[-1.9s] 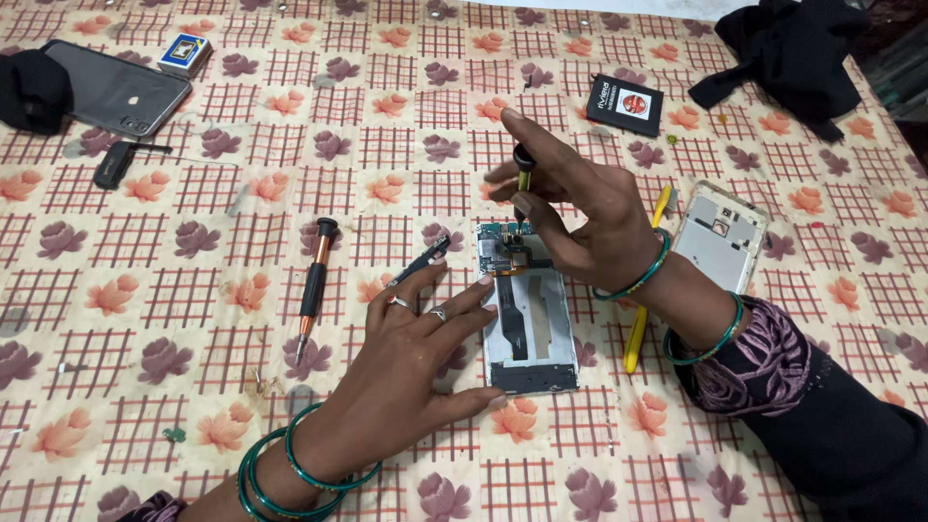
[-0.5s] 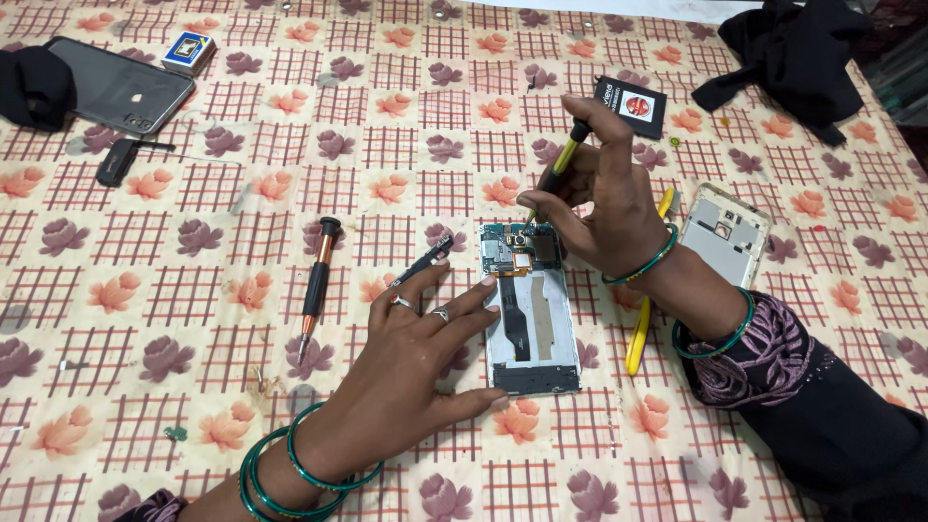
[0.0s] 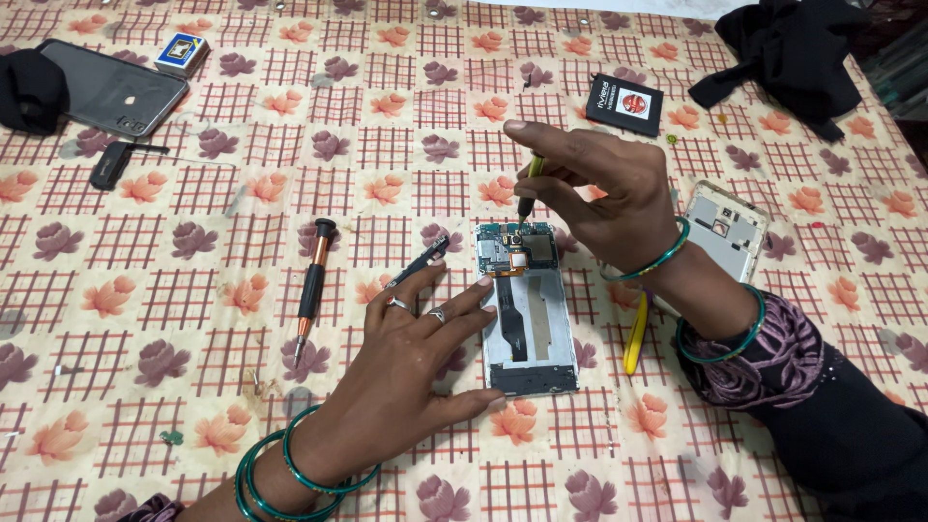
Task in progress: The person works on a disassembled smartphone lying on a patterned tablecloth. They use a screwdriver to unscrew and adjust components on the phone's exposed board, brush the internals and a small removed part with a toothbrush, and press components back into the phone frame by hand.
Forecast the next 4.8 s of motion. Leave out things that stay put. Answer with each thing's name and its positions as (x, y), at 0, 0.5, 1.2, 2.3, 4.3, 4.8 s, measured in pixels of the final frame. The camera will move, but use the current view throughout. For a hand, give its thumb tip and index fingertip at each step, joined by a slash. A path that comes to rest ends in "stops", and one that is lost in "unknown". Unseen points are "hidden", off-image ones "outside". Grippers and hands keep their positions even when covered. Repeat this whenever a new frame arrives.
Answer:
green and black screwdriver: (531, 186) (533, 182) (536, 182) (548, 166) (572, 160) (566, 173)
right hand: (525, 187)/(516, 129) (536, 182)/(514, 113) (514, 187)/(529, 120) (537, 170)/(539, 95) (560, 166)/(567, 99) (552, 184)/(556, 141)

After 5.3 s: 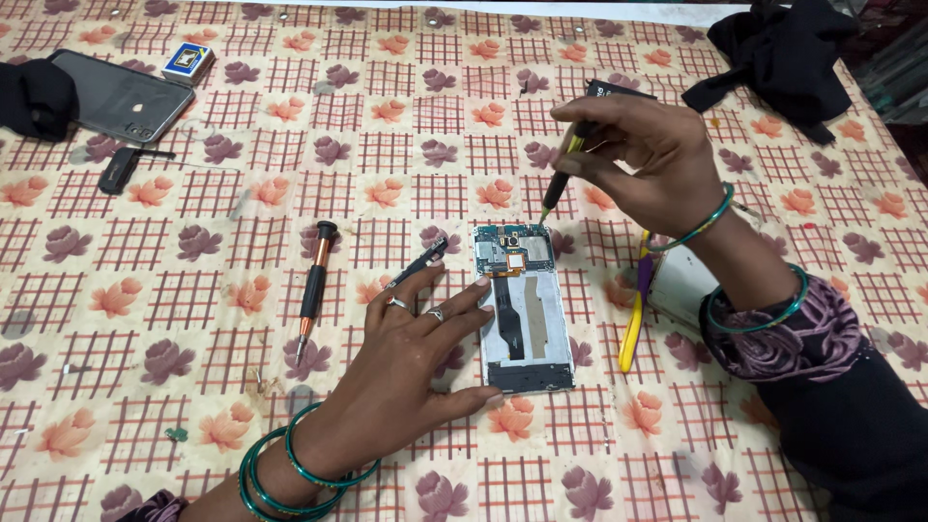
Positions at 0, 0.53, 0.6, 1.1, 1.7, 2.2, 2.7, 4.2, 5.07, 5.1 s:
green and black screwdriver: (566, 167) (563, 164) (565, 162) (562, 160) (557, 207) (546, 216) (586, 174) (565, 193) (610, 176) (610, 176)
left hand: (491, 400)/(483, 317) (493, 400)/(486, 317) (492, 400)/(485, 317) (492, 400)/(485, 317) (494, 400)/(487, 316) (495, 401)/(472, 301) (497, 401)/(463, 293) (491, 404)/(469, 303) (497, 427)/(503, 321) (497, 428)/(503, 322)
right hand: (566, 164)/(556, 111) (553, 158)/(559, 102) (558, 152)/(567, 91) (559, 162)/(559, 96) (553, 225)/(560, 218) (543, 236)/(556, 219) (577, 201)/(590, 187) (557, 212)/(562, 205) (584, 161)/(582, 183) (586, 162)/(583, 183)

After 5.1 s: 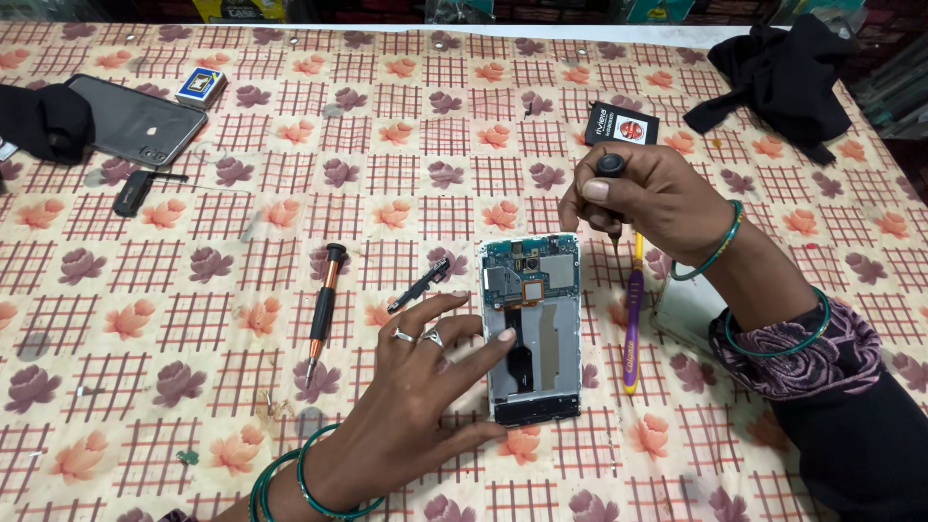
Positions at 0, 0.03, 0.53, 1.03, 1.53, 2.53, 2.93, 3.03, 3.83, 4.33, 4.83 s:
green and black screwdriver: (613, 196) (613, 196) (618, 201) (618, 201) (617, 201) (618, 198) (572, 189) (564, 200) (692, 249) (710, 288) (705, 293)
left hand: (502, 446)/(508, 340) (503, 446)/(508, 341) (499, 445)/(514, 349) (498, 446)/(515, 352) (500, 445)/(515, 349) (502, 442)/(494, 317) (502, 430)/(486, 322) (500, 429)/(484, 324) (436, 335)/(423, 267) (359, 286)/(367, 257) (391, 305)/(399, 286)
right hand: (588, 181)/(586, 202) (589, 182)/(587, 202) (595, 203)/(588, 211) (593, 207)/(589, 216) (593, 207)/(588, 218) (586, 199)/(585, 213) (550, 204)/(547, 223) (542, 213)/(545, 229) (672, 269)/(690, 269) (692, 313)/(717, 306) (699, 314)/(727, 311)

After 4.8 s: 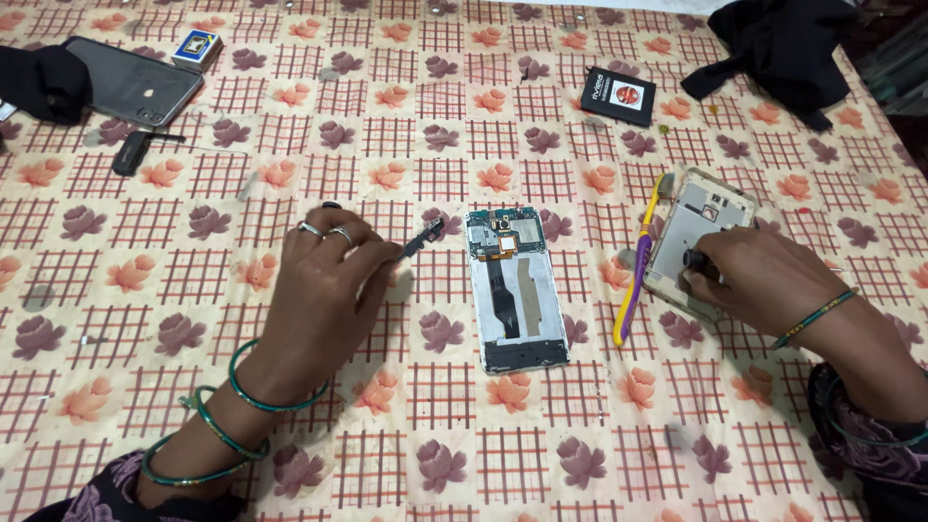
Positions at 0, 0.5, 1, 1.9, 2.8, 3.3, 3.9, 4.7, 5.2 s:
green and black screwdriver: (699, 262) (703, 255) (612, 367) (633, 359) (591, 347) (595, 373) (646, 279) (589, 180) (589, 180)
small narrow circuit board: (418, 242) (418, 242) (418, 242) (418, 242) (419, 240) (412, 218) (433, 229) stops
left hand: (388, 269)/(396, 250) (463, 328)/(433, 229) (482, 372)/(443, 233) (462, 346)/(433, 243) (395, 271)/(383, 262) (389, 261)/(380, 247) (457, 329)/(430, 238) (472, 375)/(473, 320) (472, 378)/(474, 320)
right hand: (692, 282)/(720, 280) (686, 268)/(703, 256) (567, 382)/(621, 355) (553, 412)/(599, 373) (595, 467)/(602, 437) (623, 412)/(597, 384) (637, 307)/(654, 265) (591, 196)/(629, 130) (589, 198)/(626, 131)

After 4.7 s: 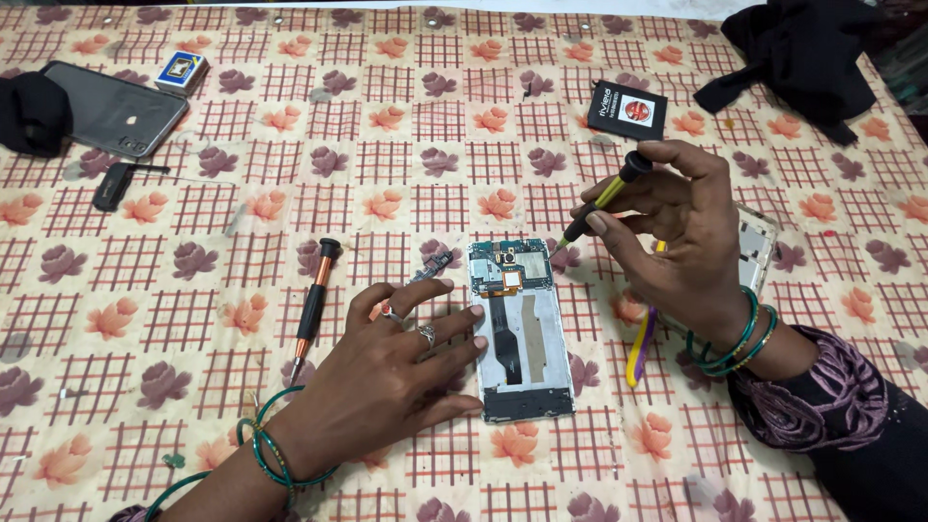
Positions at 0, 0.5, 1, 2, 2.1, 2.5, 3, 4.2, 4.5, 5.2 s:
green and black screwdriver: (597, 203) (597, 203) (595, 201) (581, 206) (578, 209) (574, 210) (585, 201) (590, 192) (590, 190) (560, 245)
right hand: (600, 219)/(641, 151) (598, 221)/(638, 153) (591, 216)/(619, 149) (567, 225)/(593, 150) (562, 228)/(596, 159) (565, 228)/(582, 159) (577, 208)/(615, 142) (585, 209)/(623, 135) (585, 209)/(619, 128) (562, 265)/(563, 246)

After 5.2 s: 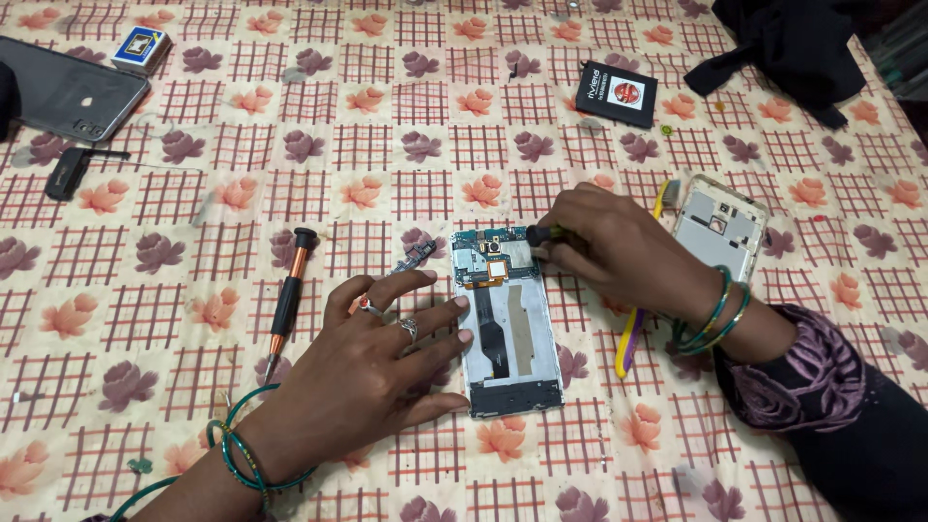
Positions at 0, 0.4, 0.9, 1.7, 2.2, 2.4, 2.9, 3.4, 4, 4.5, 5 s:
green and black screwdriver: (548, 233) (534, 239) (660, 243) (637, 233) (696, 189) (661, 207) (645, 215) (670, 185) (544, 237) (543, 247) (544, 259)
right hand: (550, 254)/(551, 235) (542, 258)/(542, 235) (669, 258)/(686, 257) (644, 246)/(642, 234) (687, 215)/(687, 202) (654, 232)/(654, 217) (646, 239)/(659, 223) (660, 212)/(666, 198) (548, 253)/(543, 232) (552, 255)/(544, 234) (551, 270)/(541, 244)

